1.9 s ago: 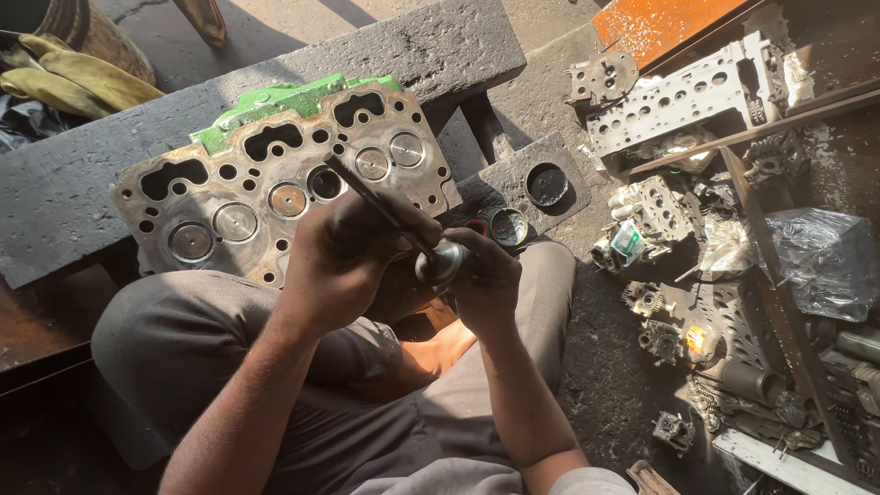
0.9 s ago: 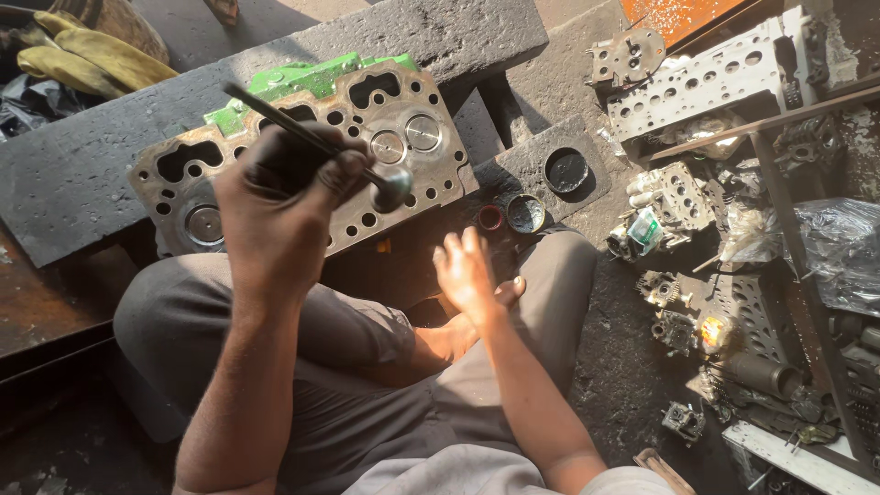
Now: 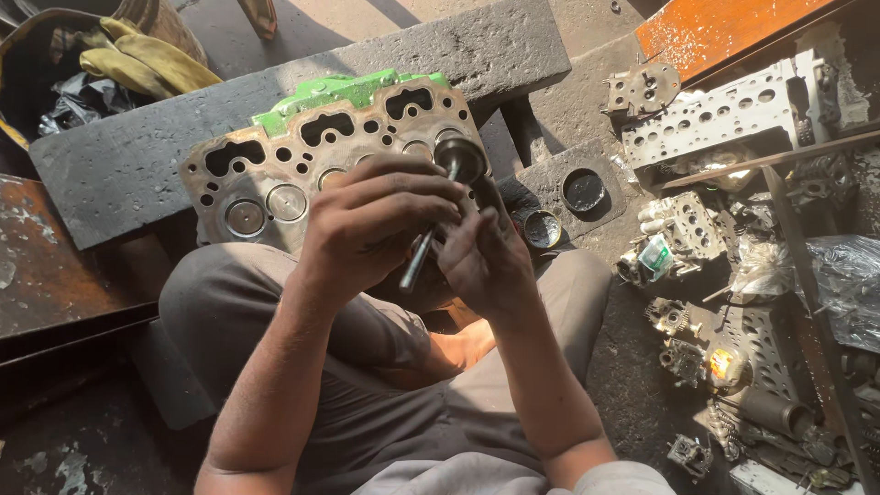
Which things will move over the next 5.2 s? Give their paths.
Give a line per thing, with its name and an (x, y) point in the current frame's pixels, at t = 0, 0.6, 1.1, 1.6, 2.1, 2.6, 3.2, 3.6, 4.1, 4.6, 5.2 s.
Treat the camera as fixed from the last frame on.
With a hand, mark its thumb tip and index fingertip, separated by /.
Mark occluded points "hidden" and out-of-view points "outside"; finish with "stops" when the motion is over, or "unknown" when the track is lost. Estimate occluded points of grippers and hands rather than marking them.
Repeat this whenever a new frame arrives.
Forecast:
steel engine valve: (440, 206) (509, 89) (414, 129) (390, 130) (369, 135) (359, 164) stops
lapping stick with orange suction cup: (400, 240) (400, 240) (400, 240) (400, 240) (400, 240) (400, 240) (400, 240) (400, 240) (400, 240) (400, 240) (399, 259)
dark grey rag: hidden hidden hidden hidden hidden hidden hidden (399, 251) (340, 133) (422, 269) hidden
left hand: (438, 219)/(446, 201) (382, 119)/(370, 84) outside outside outside (159, 2)/outside (205, 26)/outside (192, 42)/(173, 6) (157, 4)/outside (214, 23)/outside (277, 79)/(261, 51)
right hand: (495, 218)/(465, 175) (480, 78)/(524, 34) (374, 104)/(396, 85) (338, 110)/(352, 91) (316, 132)/(321, 108) (339, 143)/(337, 99) (418, 235)/(437, 202) (414, 253)/(418, 251) (334, 133)/(334, 121) (424, 250)/(427, 248) (415, 277)/(416, 268)

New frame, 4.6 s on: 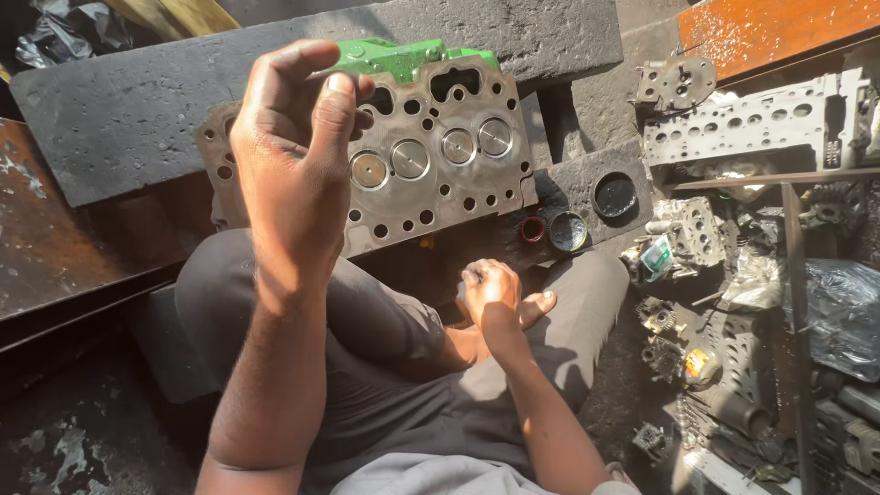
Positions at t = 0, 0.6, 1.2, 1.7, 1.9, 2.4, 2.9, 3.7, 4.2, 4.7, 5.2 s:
lapping stick with orange suction cup: (428, 241) (430, 265) (434, 294) (457, 323) (470, 276) (464, 239) (458, 269) (442, 223) (465, 205) (430, 157) (424, 178)
dark grey rag: (466, 289) hidden hidden hidden (512, 334) (558, 323) (594, 347) (485, 336) hidden hidden hidden
left hand: (342, 81)/(336, 50) (399, 144)/(385, 112) (462, 294)/(469, 275) (461, 329)/(467, 303) (480, 306)/(476, 299) (535, 313)/(562, 285) (531, 345)/(544, 321) (529, 285)/(530, 273) (438, 193)/(428, 218) (219, 59)/(236, 70) (286, 92)/(289, 105)
right hand: (469, 270)/(472, 267) (456, 294)/(458, 285) (442, 323)/(453, 306) (473, 347)/(483, 334) (508, 305)/(506, 286) (591, 317)/(583, 292) (578, 355)/(574, 312) (496, 315)/(479, 300) (552, 299)/(500, 270) (433, 101)/(442, 145) (439, 132)/(431, 175)

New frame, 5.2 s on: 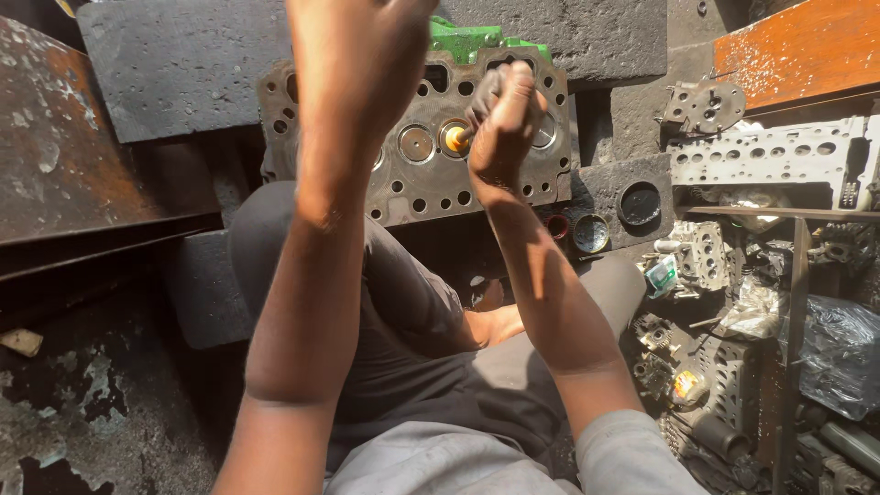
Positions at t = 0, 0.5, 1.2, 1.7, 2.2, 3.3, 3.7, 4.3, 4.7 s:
steel engine valve: (450, 135) (450, 135) hidden hidden hidden (592, 99) (570, 90) (382, 54) (283, 83)
lapping stick with orange suction cup: (481, 124) (498, 129) (486, 139) (500, 134) (488, 153) (786, 114) (669, 122) (593, 207) (521, 240)
left hand: outside (422, 5)/(425, 30) (503, 143)/(484, 92) (490, 45)/(479, 3) (502, 36)/outside unknown
right hand: (524, 58)/(505, 105) (511, 123)/(509, 103) (519, 12)/outside (521, 124)/(486, 100) (510, 173)/(475, 143) (821, 160)/(797, 123) (708, 113)/(666, 109) (532, 186)/(536, 193) (505, 232)/(516, 243)

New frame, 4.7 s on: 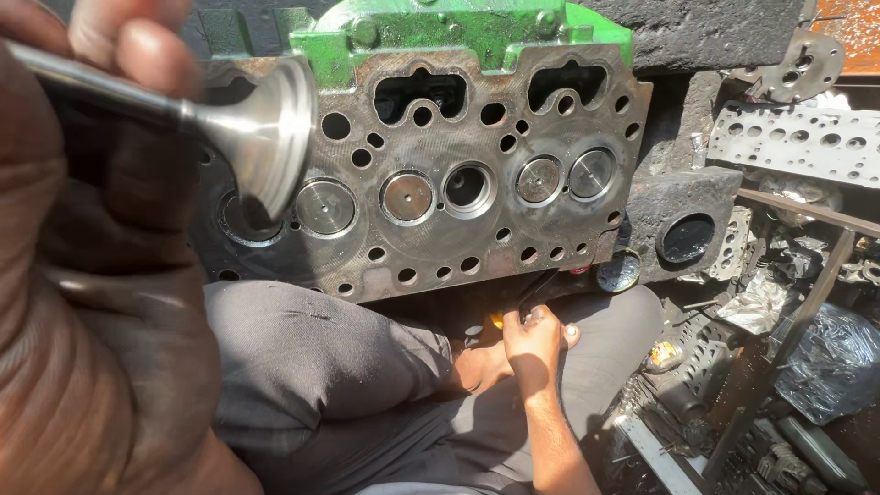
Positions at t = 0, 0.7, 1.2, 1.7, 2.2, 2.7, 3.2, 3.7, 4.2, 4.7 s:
steel engine valve: (179, 113) (250, 165) (436, 214) (508, 377) (523, 456) (539, 464) (554, 484) outside outside outside
round black tin of paste: (686, 238) (686, 238) (686, 238) (686, 238) (686, 238) (655, 271) (664, 281) (666, 281) (668, 292) (672, 306)
left hand: (58, 201)/(116, 171) (214, 176)/(235, 173) (385, 228)/(376, 257) (492, 377)/(474, 400) (529, 459)/(505, 463) (550, 478)/(521, 462) outside/(522, 490) outside outside outside
right hand: (512, 310)/(524, 328) (541, 286)/(547, 285) (493, 367)/(498, 351) (610, 409)/(624, 388) (663, 357)/(673, 344) (663, 356)/(668, 347) (660, 353)/(671, 345) (659, 346)/(666, 337) (659, 351)/(665, 342) (664, 356)/(665, 348)

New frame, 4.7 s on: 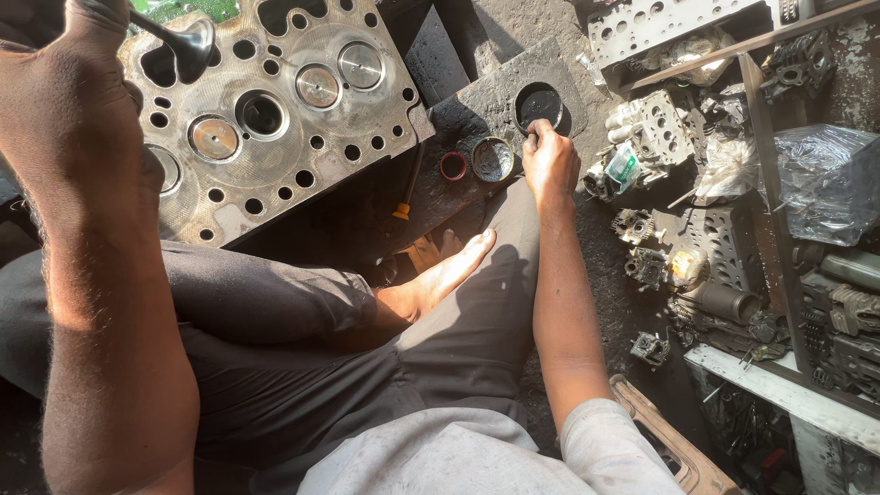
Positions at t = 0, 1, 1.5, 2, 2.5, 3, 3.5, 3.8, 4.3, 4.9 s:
steel engine valve: (154, 30) (164, 34) (172, 38) (179, 38) (191, 40) (196, 42) (195, 41) (196, 43) (198, 54) (338, 119)
left hand: outside/(119, 42) outside/(126, 10) outside/(159, 61) outside/(165, 56) (139, 16)/(178, 29) (150, 5)/(178, 72) (153, 7)/(175, 70) (150, 4)/(163, 78) outside/(178, 18) (370, 148)/(373, 121)
right hand: (531, 136)/(531, 131) (538, 156)/(542, 130) (533, 162)/(553, 129) (532, 143)/(574, 79) (540, 140)/(546, 108) (534, 139)/(539, 124) (530, 138)/(531, 133) (529, 136)/(530, 130) (529, 140)/(525, 126) (478, 197)/(461, 157)

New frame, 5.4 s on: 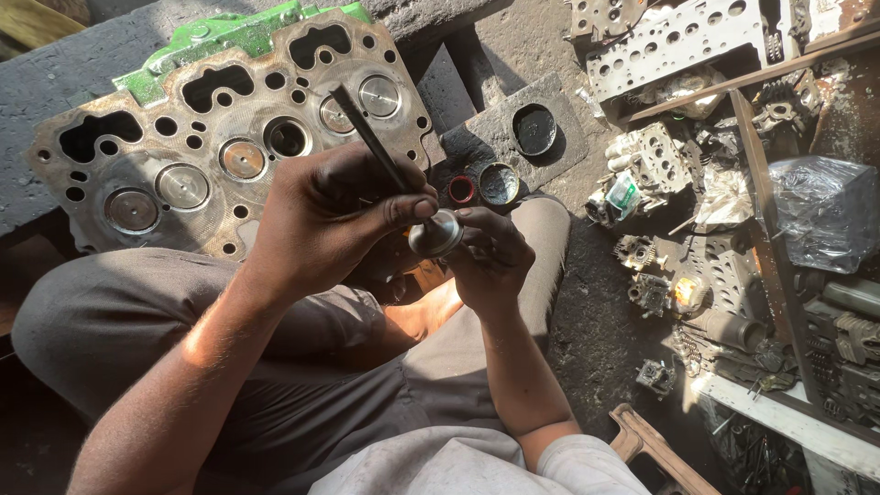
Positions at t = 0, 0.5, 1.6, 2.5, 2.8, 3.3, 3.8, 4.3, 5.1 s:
steel engine valve: (395, 172) (400, 187) (408, 208) (415, 224) (407, 222) (409, 242) (413, 222) (295, 121) (299, 134)
left hand: (421, 206)/(417, 192) (423, 218)/(432, 206) (437, 242)/(435, 219) (435, 239)/(445, 225) (443, 251)/(434, 221) (418, 262)/(448, 247) (447, 251)/(440, 229) (334, 143)/(326, 112) (339, 156)/(324, 136)
right hand: (442, 244)/(463, 214) (441, 251)/(466, 224) (448, 262)/(467, 229) (446, 266)/(453, 228) (450, 273)/(469, 244) (437, 268)/(423, 238) (451, 272)/(465, 239) (377, 256)/(389, 235) (373, 260)/(370, 252)

